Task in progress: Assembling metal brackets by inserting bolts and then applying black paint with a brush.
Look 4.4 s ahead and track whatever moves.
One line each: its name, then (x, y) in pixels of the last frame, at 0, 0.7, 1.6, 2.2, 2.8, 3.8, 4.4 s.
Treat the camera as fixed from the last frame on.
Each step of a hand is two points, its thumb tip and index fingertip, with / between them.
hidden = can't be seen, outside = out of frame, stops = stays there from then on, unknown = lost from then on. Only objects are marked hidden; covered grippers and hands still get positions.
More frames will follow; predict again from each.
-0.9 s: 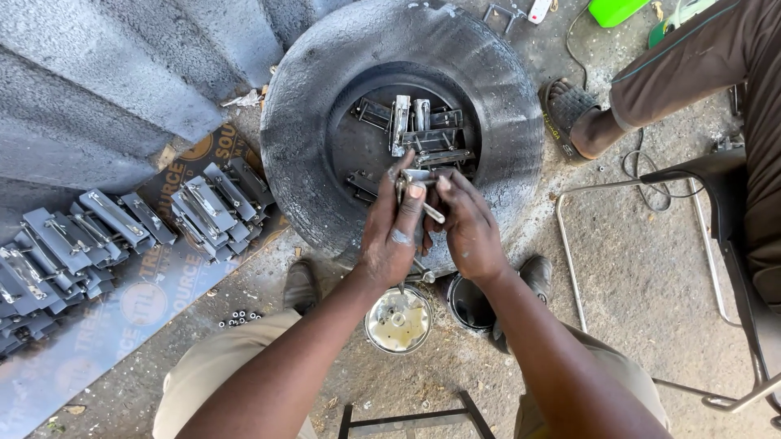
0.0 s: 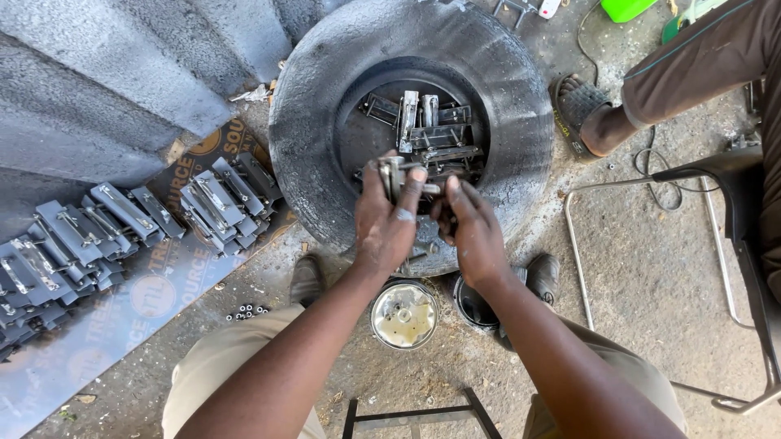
metal latch bracket: (394, 179) (356, 182) (360, 177) (363, 177) (364, 177) (355, 179) (362, 183)
steel bolt: (428, 189) hidden (399, 217) (401, 220) (403, 218) (401, 225) (404, 232)
left hand: (422, 170)/(397, 157) (388, 170)/(352, 179) (390, 175)/(356, 181) (395, 174)/(351, 171) (392, 171)/(342, 167) (383, 175)/(357, 185) (396, 171)/(373, 186)
right hand: (455, 186)/(425, 194) (410, 222)/(392, 227) (407, 216)/(406, 215) (408, 221)/(405, 222) (413, 218)/(406, 226) (412, 233)/(413, 213) (421, 220)/(416, 219)

